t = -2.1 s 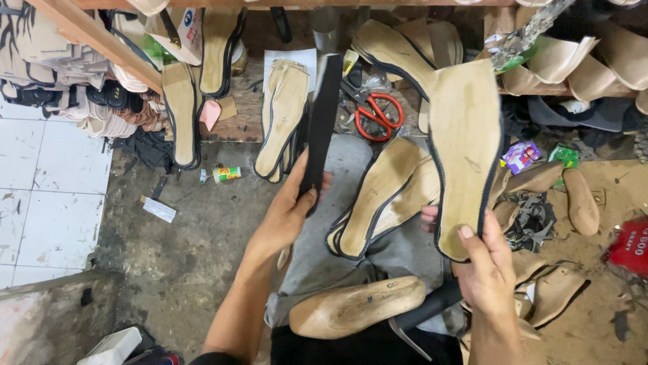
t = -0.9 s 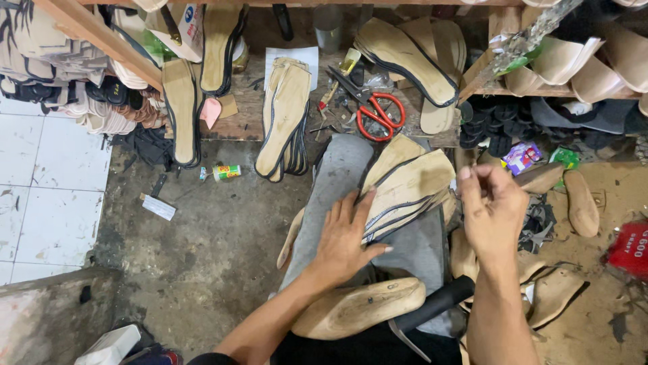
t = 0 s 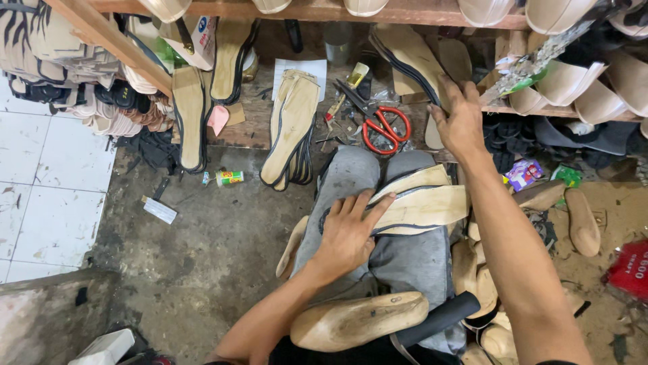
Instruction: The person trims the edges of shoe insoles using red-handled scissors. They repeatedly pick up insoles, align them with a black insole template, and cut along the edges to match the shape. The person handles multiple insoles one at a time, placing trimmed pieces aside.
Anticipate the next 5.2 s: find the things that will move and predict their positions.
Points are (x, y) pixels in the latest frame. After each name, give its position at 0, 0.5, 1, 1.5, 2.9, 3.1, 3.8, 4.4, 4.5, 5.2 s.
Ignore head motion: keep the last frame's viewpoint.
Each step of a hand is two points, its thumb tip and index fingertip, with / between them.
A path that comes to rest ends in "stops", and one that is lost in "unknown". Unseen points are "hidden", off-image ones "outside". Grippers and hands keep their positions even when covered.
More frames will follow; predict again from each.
wooden shoe last: (358, 320) (358, 320) (358, 320) (358, 320) (358, 320) (349, 327) (401, 235) (372, 252) (369, 251) (387, 252)
black and tan insole: (417, 208) (384, 164) hidden hidden hidden hidden hidden hidden hidden hidden
stack of black and tan insoles: (407, 204) (383, 173) (402, 155) (378, 133) (428, 68) (428, 68) (428, 68) (428, 68) (428, 68) (421, 69)
stack of black and tan insoles: (413, 63) (416, 71) (439, 91) stops
black and tan insole: hidden hidden hidden (435, 166) (374, 184) (320, 184) (318, 206) (384, 84) (408, 63) hidden
left hand: (368, 239)/(392, 193) (357, 220)/(343, 172) (392, 204)/(378, 154) (363, 183)/(350, 136) (386, 173)/(380, 142) (311, 163)/(330, 146) (285, 183)/(328, 170) (385, 118)/(374, 79) (406, 97)/(398, 58) (408, 75)/(410, 67)
right hand: (432, 110)/(444, 76) (445, 114)/(451, 93) (394, 194)/(398, 155) (433, 197)/(426, 164) (373, 242)/(392, 194) (386, 361)/(347, 297) (426, 270)/(388, 241) (397, 291)/(387, 240) (395, 289)/(386, 239) (420, 131)/(438, 99)

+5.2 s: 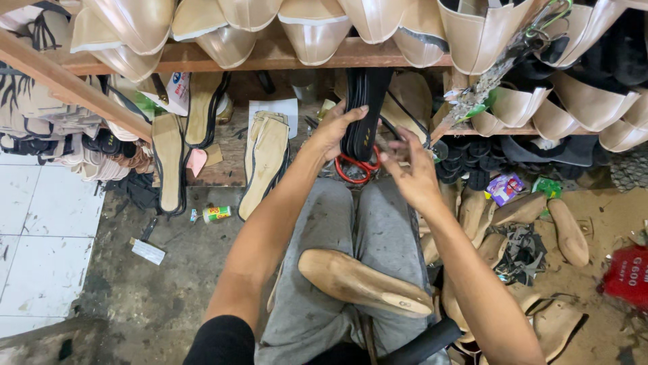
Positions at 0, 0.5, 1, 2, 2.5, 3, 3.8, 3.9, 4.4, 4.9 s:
wooden shoe last: (362, 282) (362, 282) (362, 282) (362, 282) (362, 282) (362, 282) (360, 260) (352, 259) (335, 230) (334, 203)
stack of black and tan insoles: (364, 112) (351, 116) (342, 105) (375, 140) (361, 128) (389, 101) (382, 112) stops
black and tan insole: hidden hidden hidden (405, 146) (416, 136) (422, 161) (309, 249) (316, 247) hidden hidden
left hand: (366, 111)/(369, 103) (358, 118)/(359, 104) (356, 115)/(330, 75) (366, 154)/(362, 124) (363, 136)/(356, 111) (390, 97)/(385, 76) (282, 238)/(313, 217) (297, 237)/(326, 218) (303, 213)/(341, 200) (293, 178)/(338, 169)
right hand: (382, 162)/(396, 132) (358, 152)/(369, 123) (400, 130)/(414, 105) (412, 173)/(403, 156) (412, 191)/(419, 165) (439, 201)/(421, 196) (355, 310)/(374, 255) (348, 310)/(368, 255) (377, 291)/(366, 246) (361, 290)/(371, 249)

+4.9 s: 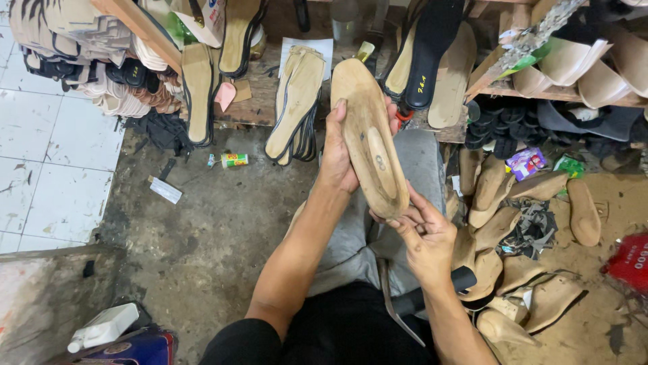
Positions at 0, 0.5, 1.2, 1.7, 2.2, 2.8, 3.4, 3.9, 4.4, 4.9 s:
wooden shoe last: (370, 139) (365, 139) (386, 185) (407, 172) hidden hidden hidden hidden hidden hidden
black and tan insole: hidden hidden (363, 123) (391, 151) (395, 157) (392, 156) stops
left hand: (338, 101)/(384, 98) (339, 106)/(384, 103) (340, 142)/(402, 127) (415, 184)/(411, 123) (422, 184)/(432, 153) (392, 168)/(393, 157) stops
right hand: (393, 218)/(406, 183) (396, 230)/(389, 190) (398, 270)/(392, 216) (420, 229)/(433, 190) (431, 202)/(427, 173) (430, 187)/(404, 163) (364, 80)/(358, 61) (388, 68)/(384, 67) (380, 79)/(380, 76) (371, 79)/(375, 73)

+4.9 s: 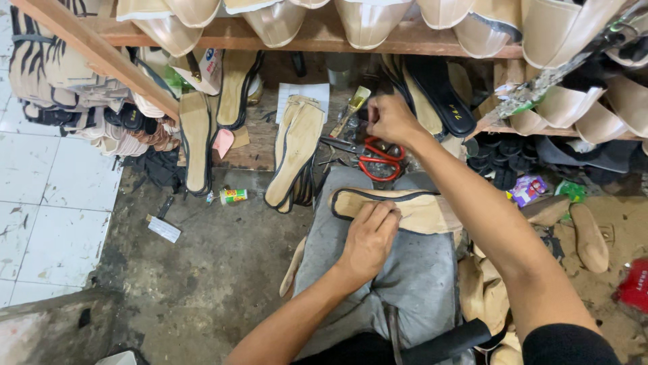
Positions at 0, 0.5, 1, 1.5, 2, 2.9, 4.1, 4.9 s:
wooden shoe last: hidden hidden hidden hidden hidden hidden (411, 217) (378, 215)
black-handled cobbler's hammer: (443, 345) (443, 345) (443, 345) outside (467, 270) (446, 260) outside outside
black and tan insole: (399, 210) (402, 212) (411, 215) (412, 216) (412, 213) (411, 212) (379, 173) (350, 170)
left hand: (395, 225)/(399, 212) (399, 223)/(405, 209) (402, 227)/(406, 217) (410, 225)/(412, 215) (409, 224)/(412, 214) (417, 226)/(410, 196) (401, 240)/(406, 194) (365, 185)/(366, 165)
right hand: (370, 127)/(373, 121) (421, 213)/(428, 199) (417, 229)/(421, 198) outside/(443, 355) (445, 273)/(446, 257) (423, 269)/(430, 246) (400, 288)/(421, 245) (394, 307)/(392, 248)

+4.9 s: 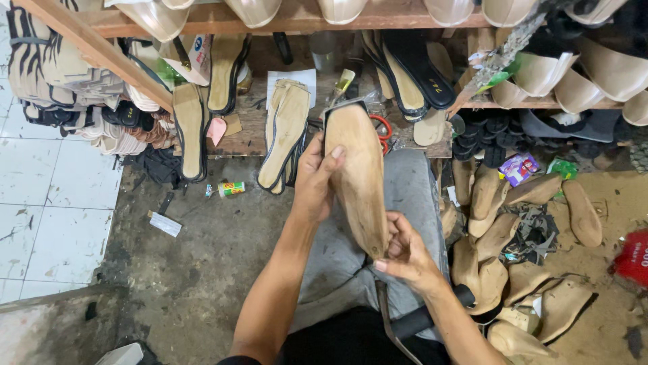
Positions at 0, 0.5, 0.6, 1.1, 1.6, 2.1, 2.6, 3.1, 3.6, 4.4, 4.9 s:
wooden shoe last: (357, 178) (341, 229) (338, 230) (339, 230) (356, 255) (351, 252) (337, 251) (383, 209) (338, 175) (288, 141) (301, 153)
red-handled scissors: (382, 132) (347, 130) (344, 131) (371, 126) (392, 238) (404, 222) (422, 229) (502, 229) (426, 200) (396, 227) (395, 224)
black and tan insole: (329, 137) hidden hidden hidden hidden hidden hidden hidden (345, 145) (302, 112) (316, 124)
left hand: (341, 147)/(344, 131) (333, 184)/(332, 179) (329, 188)/(329, 182) (333, 189)/(334, 180) (351, 201)/(360, 194) (365, 211)/(371, 199) (366, 220)/(369, 210) (325, 194)/(319, 179) (380, 230)/(370, 201) (354, 198)/(335, 169) (360, 213)/(348, 185)
right hand: (376, 265)/(375, 213) (373, 142)/(359, 123) (370, 139)/(360, 124) (382, 142)/(388, 132) (381, 233)/(393, 218) (391, 226)/(411, 224) (408, 233)/(433, 230) (456, 247)/(472, 222) (415, 212)/(405, 203) (381, 227)/(403, 234) (388, 226)/(399, 228)

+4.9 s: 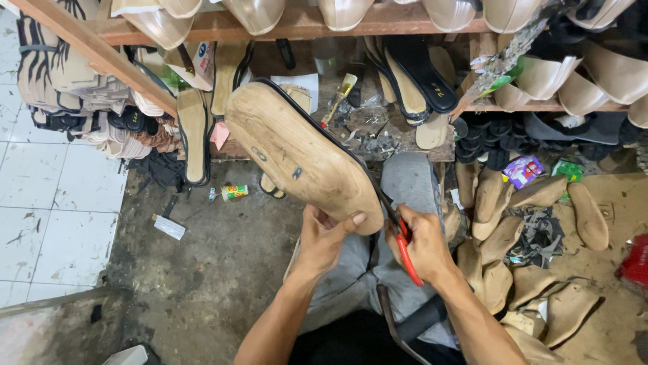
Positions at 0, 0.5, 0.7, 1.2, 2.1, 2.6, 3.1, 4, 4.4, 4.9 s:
wooden shoe last: (304, 158) (305, 162) (288, 158) (280, 178) (303, 161) (385, 181) (377, 217) (548, 308) (527, 318) (548, 286)
red-handled scissors: (398, 229) (393, 222) (398, 207) (377, 216) (354, 119) (360, 119) stops
black and tan insole: (319, 130) (320, 134) (304, 131) (283, 148) (324, 150) (346, 151) (355, 181) hidden hidden hidden
left hand: (363, 219)/(351, 190) (355, 221)/(345, 191) (343, 206)/(330, 179) (336, 186)/(325, 174) (351, 194)/(333, 174) (384, 226)/(376, 199) (365, 216)/(371, 195) (350, 216)/(341, 187) stops
right hand: (390, 230)/(401, 232) (387, 225)/(395, 224) (383, 215)/(396, 218) (369, 216)/(379, 219) (362, 129)/(365, 113) (378, 217)/(387, 154) (418, 264)/(440, 208) (533, 305)/(549, 309) (514, 319)/(538, 331) (544, 315)/(566, 321)

